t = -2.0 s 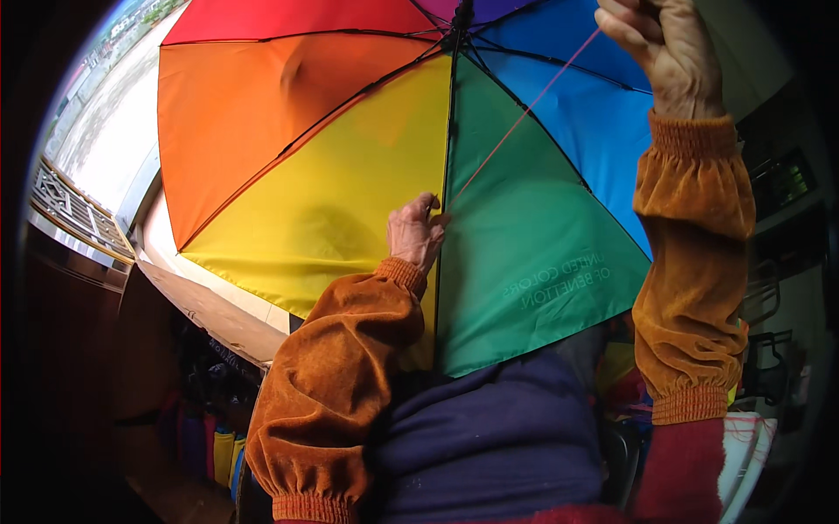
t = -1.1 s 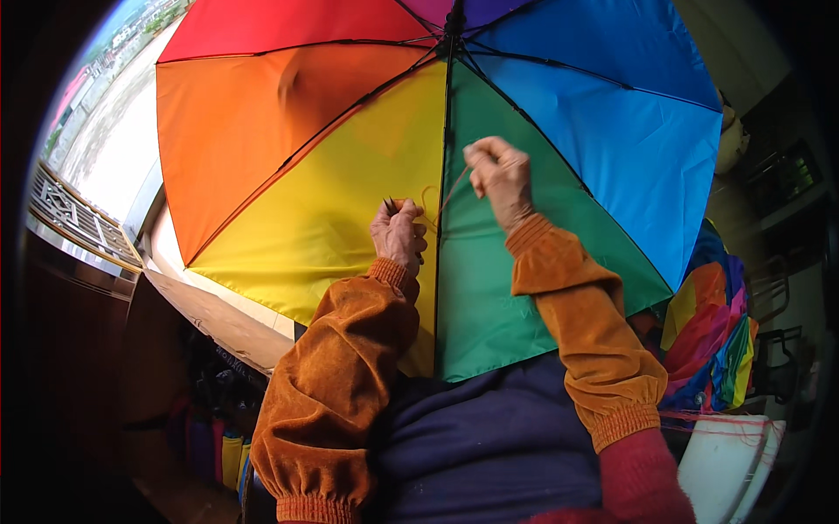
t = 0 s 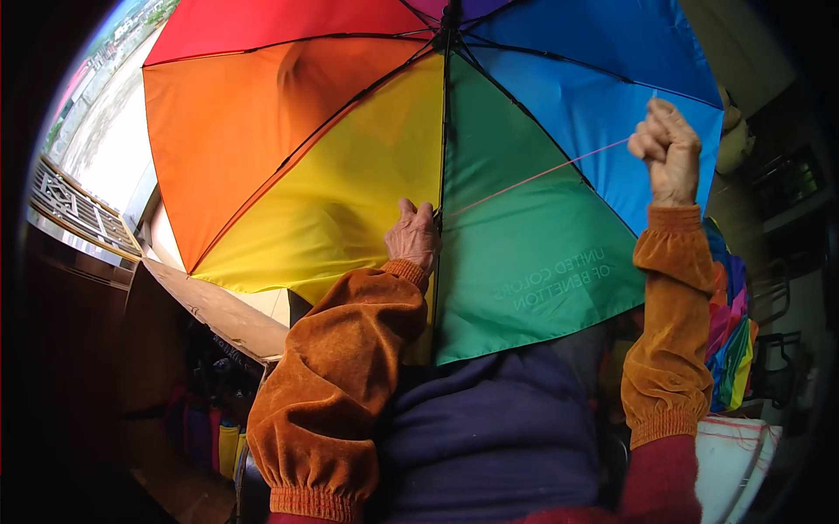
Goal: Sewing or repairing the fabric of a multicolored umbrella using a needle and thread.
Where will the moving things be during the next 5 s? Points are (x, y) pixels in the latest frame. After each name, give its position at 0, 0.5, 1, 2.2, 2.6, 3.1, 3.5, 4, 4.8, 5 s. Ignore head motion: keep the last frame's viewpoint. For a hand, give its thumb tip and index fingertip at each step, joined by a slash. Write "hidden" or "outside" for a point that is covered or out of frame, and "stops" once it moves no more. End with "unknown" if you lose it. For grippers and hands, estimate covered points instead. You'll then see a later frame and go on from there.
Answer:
rainbow umbrella: (447, 63) (452, 58) (451, 63) (452, 65) (452, 65) (450, 70) (448, 65) (441, 53) (471, 65) (469, 65)
needle with pink thread: (637, 132) (484, 138) (439, 200) (481, 49) (410, 51) (350, 12) outside (476, 75) (533, 156) (484, 150)
small black thread snips: hidden (414, 196) (404, 200) hidden hidden hidden hidden hidden hidden (434, 141)
left hand: (432, 223)/(426, 220) (432, 194)/(430, 203) (421, 194)/(419, 205) (432, 216)/(429, 218) (428, 213)/(421, 223) (425, 221)/(421, 218) (421, 220)/(421, 218) (418, 212)/(418, 209) (448, 200)/(441, 199) (445, 147)/(441, 158)
right hand: (655, 102)/(649, 108) (489, 121)/(488, 126) (441, 207)/(445, 203) (504, 13)/(502, 13) outside outside unknown

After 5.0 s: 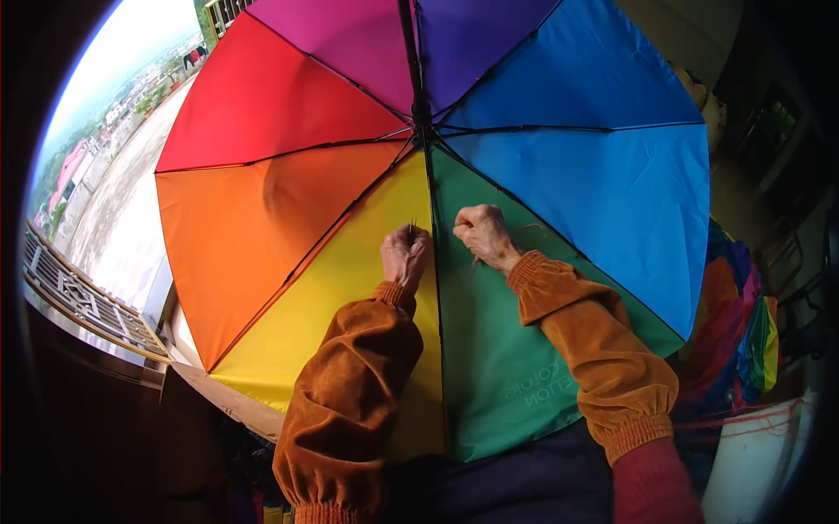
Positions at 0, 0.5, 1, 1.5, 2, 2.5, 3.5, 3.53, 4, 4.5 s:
needle with pink thread: (460, 231) (445, 233) (447, 223) (441, 239) (491, 218) (465, 227) (454, 221) (449, 223) (445, 235) (447, 234)
left hand: (423, 237)/(422, 248) (425, 224)/(430, 236) (431, 217)/(432, 227) stops
right hand: (460, 228)/(463, 233) (458, 233)/(458, 235) (453, 224)/(447, 223) (443, 242)/(457, 237) (494, 204)/(496, 207) (463, 217)/(466, 219) (454, 222)/(459, 224) (452, 224)/(458, 226) (448, 237)/(462, 245) (450, 235)/(463, 246)

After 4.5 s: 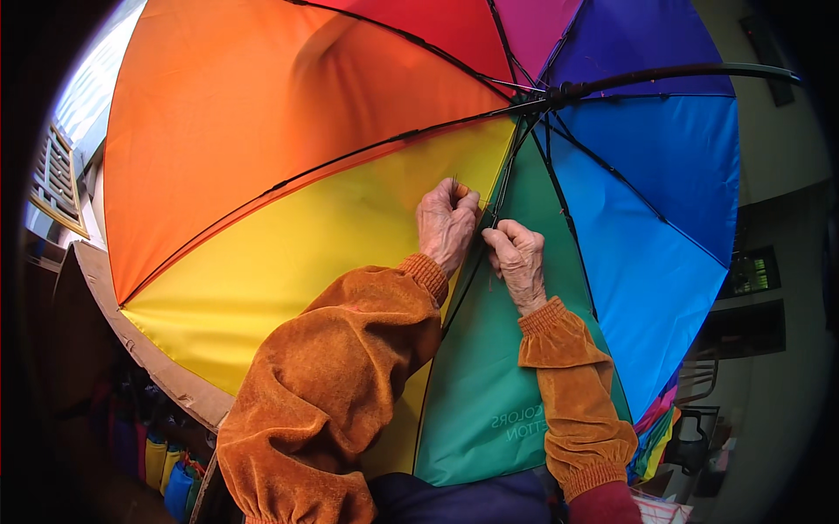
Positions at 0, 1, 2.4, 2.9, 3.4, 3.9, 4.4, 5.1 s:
needle with pink thread: (486, 228) (507, 216) (486, 207) (492, 204) (494, 205) (492, 206) (500, 212) (601, 269)
small black thread snips: (455, 196) (451, 187) (452, 195) (438, 187) (440, 188) (442, 191) (452, 199) (463, 214)
left hand: (473, 193)/(469, 205) (477, 186)/(467, 199) (476, 198)/(474, 213) (465, 185)/(460, 197) (470, 186)/(466, 198) (471, 187)/(466, 199) (486, 204)/(476, 213) (480, 226)/(469, 220)
right hand: (489, 231)/(497, 251) (521, 217)/(520, 217) (494, 215)/(489, 214) (504, 210)/(499, 207) (505, 209)/(502, 209) (502, 210)/(501, 209) (522, 218)/(521, 215) (617, 251)/(611, 250)

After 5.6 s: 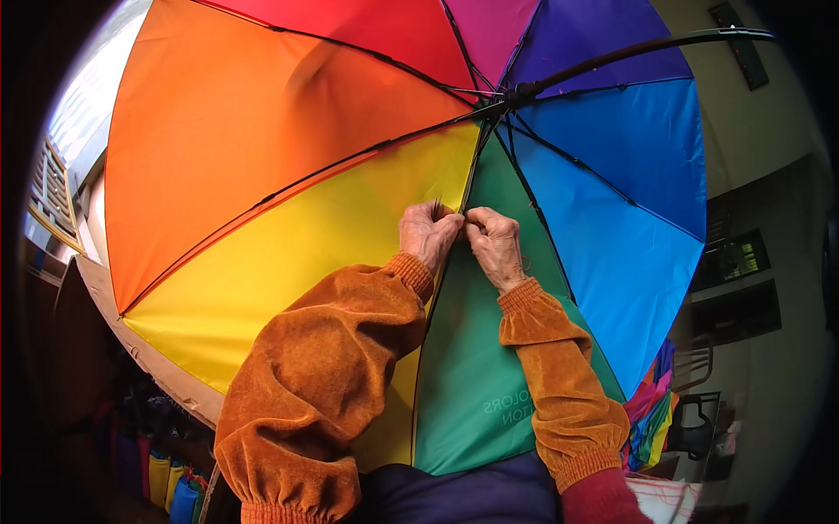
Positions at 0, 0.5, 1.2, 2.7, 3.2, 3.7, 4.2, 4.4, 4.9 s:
needle with pink thread: (465, 217) (463, 206) (619, 112) (543, 167) (599, 174) (668, 117) (459, 206) stops
small black thread snips: (435, 214) (429, 212) (452, 200) (408, 192) (432, 200) (457, 201) (425, 190) stops
left hand: (457, 216)/(451, 223) (454, 221)/(444, 224) (464, 205)/(457, 202) (435, 178)/(435, 188) (445, 201)/(437, 205) (463, 202)/(461, 194) (451, 196)/(447, 208) stops
right hand: (473, 221)/(471, 223) (470, 209)/(468, 203) (661, 76)/(659, 94) (568, 154)/(561, 157) (617, 154)/(612, 159) (680, 108)/(676, 110) (472, 219)/(471, 221) (476, 215)/(477, 219) (466, 211)/(466, 209)

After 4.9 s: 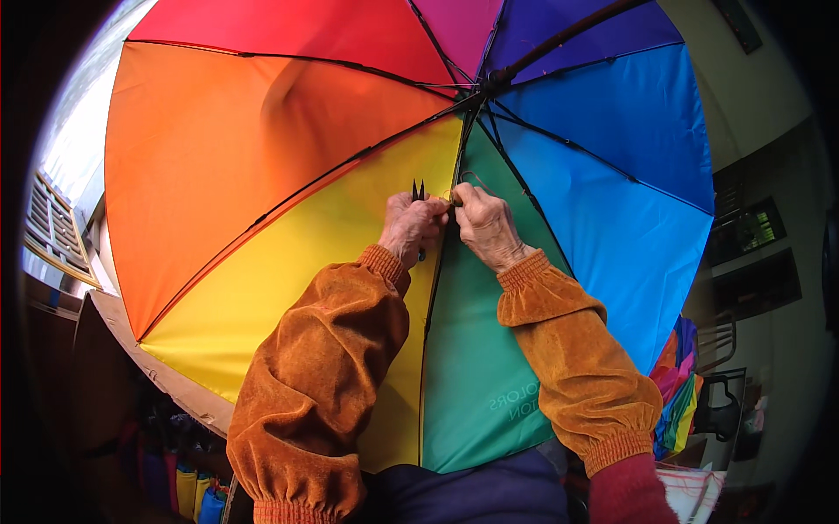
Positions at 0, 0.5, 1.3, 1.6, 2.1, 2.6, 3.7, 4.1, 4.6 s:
rainbow umbrella: (469, 115) (470, 116) (467, 116) (466, 118) (464, 118) (462, 120) (474, 113) (505, 90) (490, 124)
needle with pink thread: (451, 200) (445, 191) (466, 174) (471, 74) (413, 55) (378, 48) (428, 281) (494, 219) (554, 243)
small black thread snips: (418, 196) (421, 199) (411, 200) (412, 198) (422, 208) hidden hidden hidden (447, 238)
left hand: (444, 203)/(440, 211) (445, 204)/(445, 211) (444, 201)/(442, 213) (440, 202)/(436, 214) (438, 202)/(433, 208) (436, 212)/(428, 215) (344, 158)/(338, 155) (371, 151)/(366, 153) (450, 239)/(437, 247)
right hand: (460, 210)/(461, 207) (454, 194)/(456, 200) (489, 143)/(486, 156) (512, 13)/(498, 27) outside outside (443, 283)/(444, 292) (508, 209)/(517, 218) (563, 228)/(568, 229)

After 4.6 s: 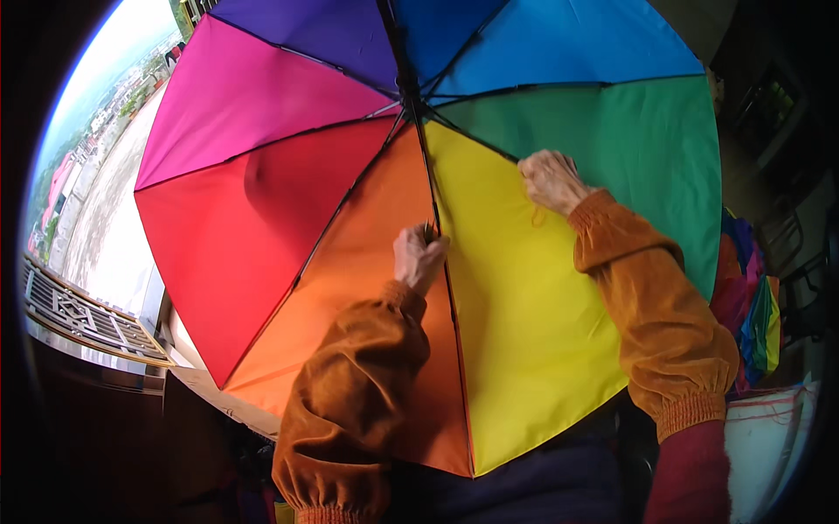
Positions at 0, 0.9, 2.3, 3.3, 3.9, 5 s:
needle with pink thread: (531, 196) (442, 208) (443, 205) (461, 197) (470, 203) (436, 203)
small black thread snips: (427, 234) (403, 215) (382, 215) (390, 211) (398, 213) (387, 213)
left hand: (431, 234)/(422, 246) (424, 208)/(427, 219) (400, 204)/(402, 211) (413, 202)/(418, 212) (423, 205)/(422, 216) (407, 203)/(417, 210)
right hand: (535, 178)/(538, 178) (441, 214)/(455, 225) (455, 191)/(460, 192) (470, 183)/(468, 186) (483, 197)/(486, 202) (452, 202)/(448, 201)

